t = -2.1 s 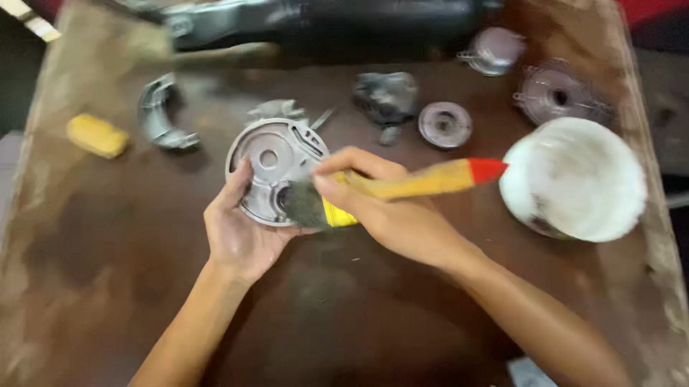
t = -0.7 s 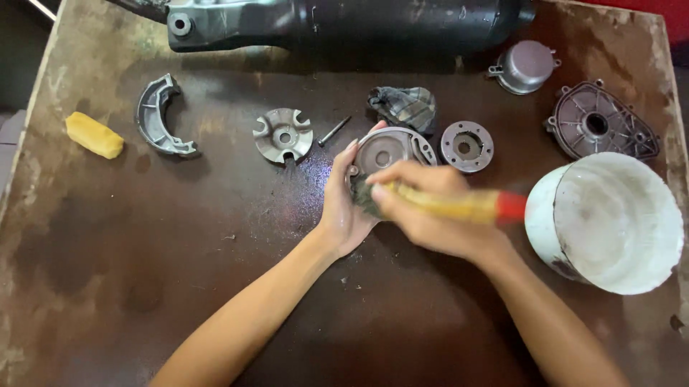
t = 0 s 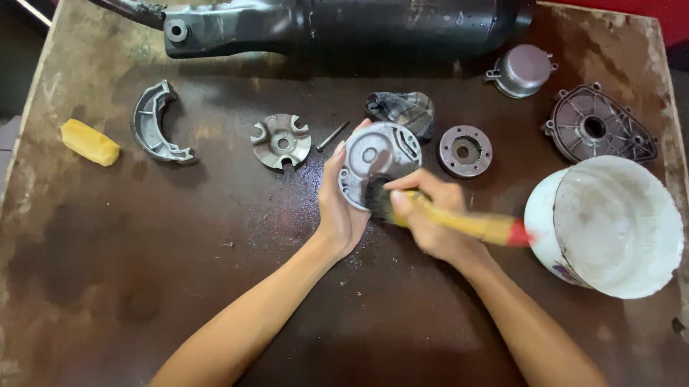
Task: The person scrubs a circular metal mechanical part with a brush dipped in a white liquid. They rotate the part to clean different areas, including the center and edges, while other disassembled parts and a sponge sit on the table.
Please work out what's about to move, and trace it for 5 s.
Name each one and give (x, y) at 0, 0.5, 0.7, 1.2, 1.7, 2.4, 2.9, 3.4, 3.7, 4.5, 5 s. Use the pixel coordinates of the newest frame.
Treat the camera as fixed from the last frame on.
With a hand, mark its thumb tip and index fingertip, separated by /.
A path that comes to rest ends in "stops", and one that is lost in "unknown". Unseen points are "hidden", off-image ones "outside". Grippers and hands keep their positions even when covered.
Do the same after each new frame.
yellow paintbrush with red tip: (447, 218) (458, 209) (447, 223) (452, 215) (459, 207) (440, 214) (438, 216) (431, 209) (449, 201) (463, 199) (461, 202)
left hand: (339, 147)/(366, 117) (332, 146)/(377, 136) (330, 148)/(364, 132) (330, 147)/(362, 132) (330, 148)/(368, 136) (325, 145)/(366, 131) (331, 146)/(371, 135) (329, 143)/(373, 133) (330, 143)/(371, 132) (331, 147)/(358, 121) (330, 146)/(357, 120)
right hand: (399, 197)/(395, 191) (413, 186)/(408, 184) (399, 198)/(397, 192) (404, 194)/(402, 189) (412, 190)/(406, 187) (393, 194)/(391, 184) (390, 195)/(388, 183) (384, 191)/(379, 178) (399, 175)/(396, 163) (429, 158)/(429, 150) (422, 164)/(424, 161)

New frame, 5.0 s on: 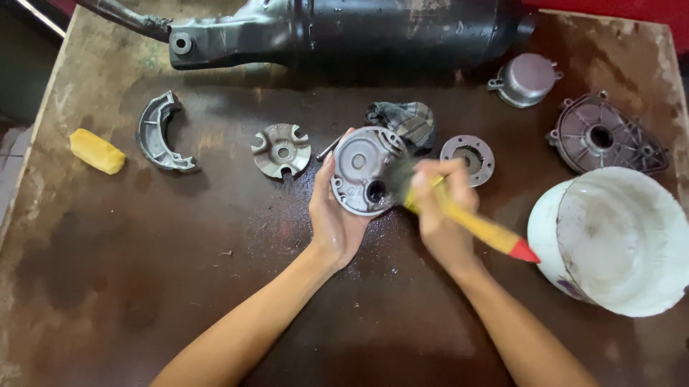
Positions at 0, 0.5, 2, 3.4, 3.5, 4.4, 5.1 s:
yellow paintbrush with red tip: (460, 214) (448, 222) (438, 229) (456, 218) (448, 214) (450, 215) (460, 207)
right hand: (420, 176)/(423, 173) (404, 186)/(408, 183) (389, 210)/(392, 205) (407, 194)/(410, 192) (403, 191)/(406, 189) (409, 184)/(412, 180) (426, 168)/(430, 162)

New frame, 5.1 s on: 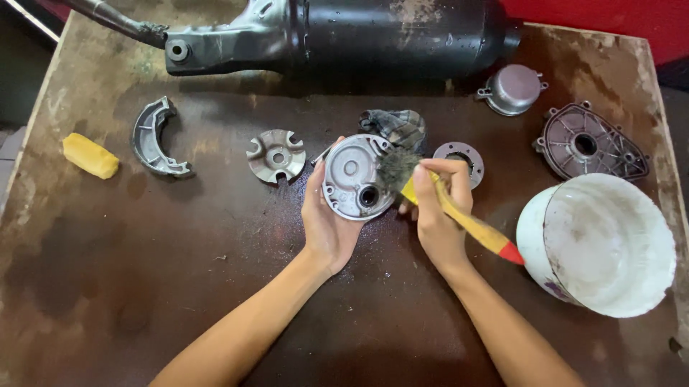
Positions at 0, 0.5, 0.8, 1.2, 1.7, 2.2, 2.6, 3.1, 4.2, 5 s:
round silver metal cover plate: (362, 177) (364, 178) (362, 179) (365, 179) (364, 179) (362, 180) (360, 179) (361, 179) (371, 181) (383, 185)
yellow paintbrush with red tip: (452, 211) (452, 210) (439, 222) (453, 217) (449, 215) (450, 213) (428, 236) (431, 230) (450, 216) (449, 216)
left hand: (318, 165)/(342, 139) (319, 165)/(345, 141) (321, 164)/(347, 139) (322, 166)/(349, 143) (321, 164)/(350, 140) (319, 165)/(347, 141) (318, 166)/(342, 138) (319, 166)/(345, 140) (330, 167)/(355, 143) (351, 174)/(370, 142)
right hand: (419, 173)/(423, 167) (420, 172)/(423, 165) (401, 188)/(406, 181) (409, 189)/(413, 186) (407, 189)/(413, 185) (408, 187)/(409, 185) (381, 213)/(386, 206) (383, 212)/(386, 207) (418, 173)/(423, 162) (403, 173)/(405, 161)

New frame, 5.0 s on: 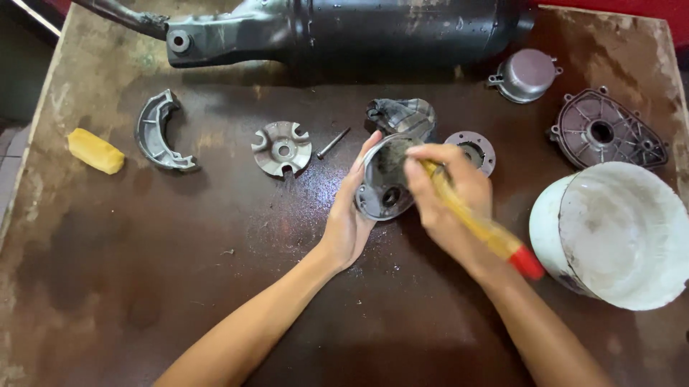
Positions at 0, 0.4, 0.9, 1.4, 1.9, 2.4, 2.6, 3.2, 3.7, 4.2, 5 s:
round silver metal cover plate: (389, 177) (382, 178) (378, 171) (380, 174) (374, 172) (390, 178) (388, 181) (372, 179) (365, 174) (370, 180) (364, 181)
yellow paintbrush with red tip: (458, 209) (446, 232) (453, 221) (453, 225) (465, 217) (480, 219) (476, 219) (475, 226) (478, 217) (477, 216) (448, 231)
left hand: (356, 166)/(375, 133) (339, 160)/(363, 134) (327, 154)/(358, 127) (323, 157)/(354, 127) (327, 157)/(340, 131) (357, 171)/(380, 140) (355, 184)/(397, 167) (336, 171)/(368, 123) (324, 154)/(357, 120) (335, 167)/(364, 127) (328, 157)/(358, 127)
right hand: (410, 165)/(412, 152) (387, 230)/(378, 211) (399, 213)/(389, 195) (399, 212)/(392, 197) (405, 203)/(396, 191) (441, 200)/(433, 185) (425, 195)/(417, 180) (435, 194)/(425, 185) (431, 190)/(420, 184) (425, 188)/(418, 183) (394, 220)/(389, 212)

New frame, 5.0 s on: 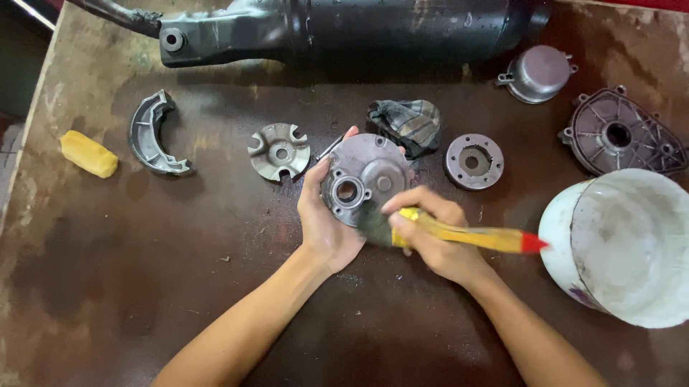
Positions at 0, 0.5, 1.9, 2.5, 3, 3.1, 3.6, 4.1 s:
round silver metal cover plate: (365, 181) (371, 183) (375, 192) (367, 183) (370, 185) stops
yellow paintbrush with red tip: (452, 233) (463, 217) (491, 196) (469, 228) (460, 231) (486, 207) (483, 206) (470, 223)
left hand: (327, 157)/(360, 124) (333, 160)/(372, 124) (334, 161)/(375, 128) (329, 153)/(365, 121) (332, 157)/(367, 124) stops
right hand: (397, 221)/(392, 212) (418, 200)/(411, 192) (429, 179)/(417, 173) (415, 220)/(406, 213) (407, 223)/(398, 217) (442, 174)/(438, 164) (434, 176)/(447, 172) (417, 198)/(432, 195)

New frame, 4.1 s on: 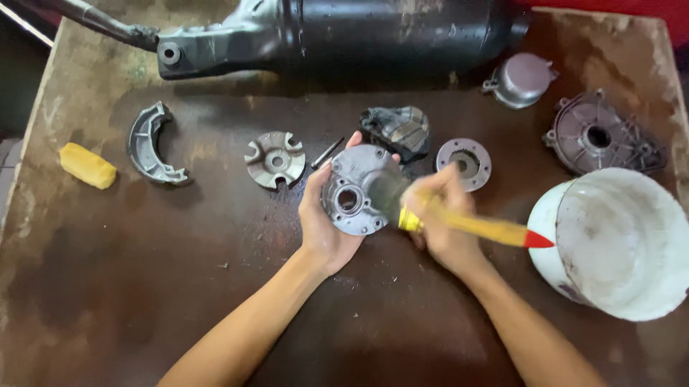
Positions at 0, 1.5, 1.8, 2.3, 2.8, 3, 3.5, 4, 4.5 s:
yellow paintbrush with red tip: (461, 221) (443, 223) (466, 207) (473, 202) (473, 207) (472, 206) (467, 203) (465, 212) (432, 245)
left hand: (329, 160)/(364, 129) (323, 158)/(359, 128) (321, 157)/(355, 126) (318, 157)/(352, 127) (312, 157)/(347, 126) (317, 160)/(352, 128) (319, 157)/(355, 127) (319, 157)/(353, 126) (313, 157)/(341, 124)
right hand: (409, 199)/(423, 195) (391, 218)/(398, 210) (418, 183)/(427, 181) (427, 175)/(437, 173) (427, 178)/(439, 176) (427, 175)/(438, 174) (421, 176)/(430, 170) (421, 179)/(430, 172) (379, 226)/(389, 210)

